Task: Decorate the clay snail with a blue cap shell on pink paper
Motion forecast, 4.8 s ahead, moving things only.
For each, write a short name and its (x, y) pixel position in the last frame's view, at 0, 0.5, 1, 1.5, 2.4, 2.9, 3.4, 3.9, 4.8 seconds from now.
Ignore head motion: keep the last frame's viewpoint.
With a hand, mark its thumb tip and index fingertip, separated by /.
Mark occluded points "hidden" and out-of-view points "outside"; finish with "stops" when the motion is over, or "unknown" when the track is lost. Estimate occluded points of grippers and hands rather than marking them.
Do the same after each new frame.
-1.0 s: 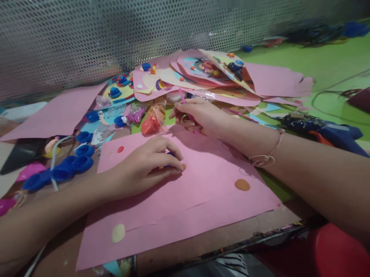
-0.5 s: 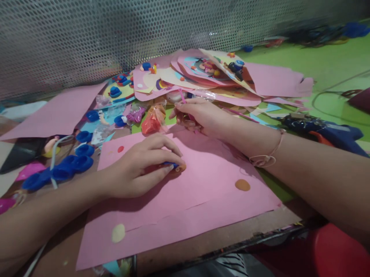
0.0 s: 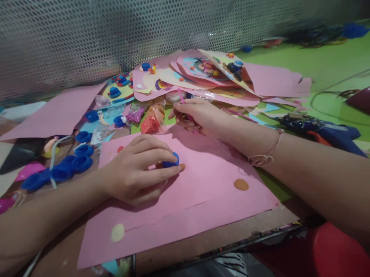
pink plastic sculpting tool: (184, 104) (184, 104) (184, 104) (184, 104) (183, 104) (183, 104) (183, 107) (181, 108) (177, 108)
left hand: (163, 178)/(184, 176) (165, 174)/(185, 172) (166, 176)/(189, 175) (168, 178)/(185, 176) (166, 178)/(188, 176) (166, 173)/(184, 168) (143, 124)/(146, 110) (119, 111)/(135, 124) (150, 132)/(156, 121)
right hand: (172, 105)/(172, 117) (172, 104)/(172, 117) (172, 104)/(172, 117) (171, 103)/(173, 116) (172, 105)/(172, 117) (173, 105)/(173, 117) (174, 108)/(172, 117) (170, 110)/(171, 119) (167, 111)/(161, 123)

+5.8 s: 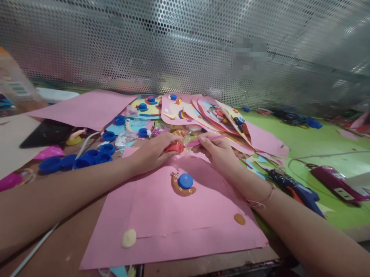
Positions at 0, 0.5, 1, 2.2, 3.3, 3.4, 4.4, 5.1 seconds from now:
pink plastic sculpting tool: (202, 141) (196, 154) (204, 142) (204, 148) (199, 153) (198, 155) (206, 151) (203, 151)
red clay in clear plastic wrap: (176, 148) (175, 154) (173, 148) (173, 153) (173, 154) (173, 155) (172, 148) (173, 150)
left hand: (174, 151)/(181, 142) (175, 157)/(183, 150) (175, 150)/(179, 145) (176, 155)/(183, 146) (177, 154)/(184, 151) (176, 154)/(184, 151) (175, 151)/(180, 139) (177, 152)/(183, 144)
right hand: (199, 137)/(195, 143) (185, 158)/(187, 157) (197, 141)/(200, 142) (193, 148)/(191, 151) (188, 156)/(185, 158) (188, 158)/(184, 160) (193, 150)/(184, 150) (190, 152)/(184, 151)

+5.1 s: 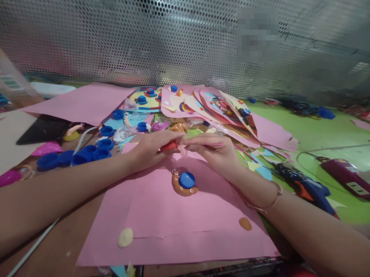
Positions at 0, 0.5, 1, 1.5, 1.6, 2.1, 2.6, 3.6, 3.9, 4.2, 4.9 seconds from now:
pink plastic sculpting tool: (203, 145) (202, 140) (200, 137) (199, 137) (199, 137) (198, 137) (198, 137) (197, 139) stops
left hand: (176, 147)/(182, 138) (173, 146)/(182, 136) (176, 146)/(180, 138) (173, 147)/(180, 137) (174, 147)/(180, 138) (173, 147)/(181, 140) (173, 147)/(183, 142) (174, 149)/(187, 143) (173, 149)/(188, 142) (174, 148)/(189, 142) (174, 147)/(186, 143)
right hand: (190, 146)/(184, 145) (191, 140)/(188, 139) (192, 134)/(194, 133) (193, 135)/(194, 133) (192, 135)/(193, 133) (192, 134)/(194, 133) (191, 135)/(193, 135) (190, 137)/(192, 137) stops

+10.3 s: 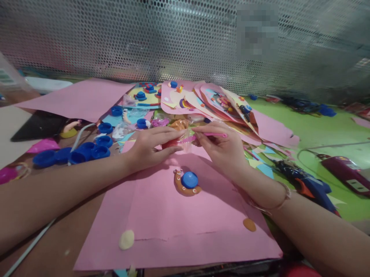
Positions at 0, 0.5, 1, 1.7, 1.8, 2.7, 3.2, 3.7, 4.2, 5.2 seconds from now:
pink plastic sculpting tool: (202, 136) (200, 135) (201, 137) (200, 140) (201, 140) (206, 137) (203, 136) (201, 137) (201, 145) (207, 132)
red clay in clear plastic wrap: (172, 143) (171, 142) (172, 145) (172, 143) (173, 143) (173, 142) (171, 144) (171, 143) (171, 147) (178, 137)
left hand: (180, 147)/(187, 134) (181, 148)/(187, 134) (182, 150)/(189, 138) (180, 148)/(188, 137) (180, 148)/(187, 136) (179, 147)/(187, 134) (180, 147)/(185, 136) (184, 149)/(187, 134) (186, 150)/(180, 154) (178, 140)/(180, 130)
right hand: (197, 134)/(190, 132) (191, 134)/(191, 132) (189, 139)/(195, 139) (199, 137)/(200, 148) (200, 138)/(200, 148) (199, 136)/(199, 140) (187, 140)/(191, 140) (191, 136)/(189, 131) (184, 147)/(179, 142) (196, 132)/(193, 130)

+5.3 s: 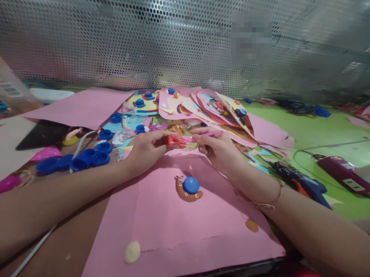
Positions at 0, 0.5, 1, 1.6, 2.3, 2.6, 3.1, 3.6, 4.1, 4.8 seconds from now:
pink plastic sculpting tool: (203, 137) (207, 133) (206, 132) (205, 150) (199, 151) (206, 139) (199, 144) (199, 154) (205, 137) (201, 149)
red clay in clear plastic wrap: (176, 142) (175, 138) (171, 139) (172, 142) (171, 153) (167, 143) (168, 146) (170, 149) (172, 140) (174, 143)
left hand: (175, 144)/(178, 137) (178, 143)/(174, 139) (178, 144)/(172, 137) (177, 137)/(170, 142) (184, 147)/(177, 154) (179, 136)/(169, 141) (182, 141)/(172, 143) (186, 143)/(176, 148) (178, 143)/(174, 130) (181, 152)/(179, 142)
right hand: (194, 139)/(192, 135) (199, 129)/(197, 133) (197, 131)/(202, 129) (194, 148)/(191, 157) (187, 150)/(182, 159) (197, 139)/(193, 142) (190, 144)/(189, 146) (187, 151)/(179, 159) (199, 137)/(194, 137) (193, 145)/(183, 148)

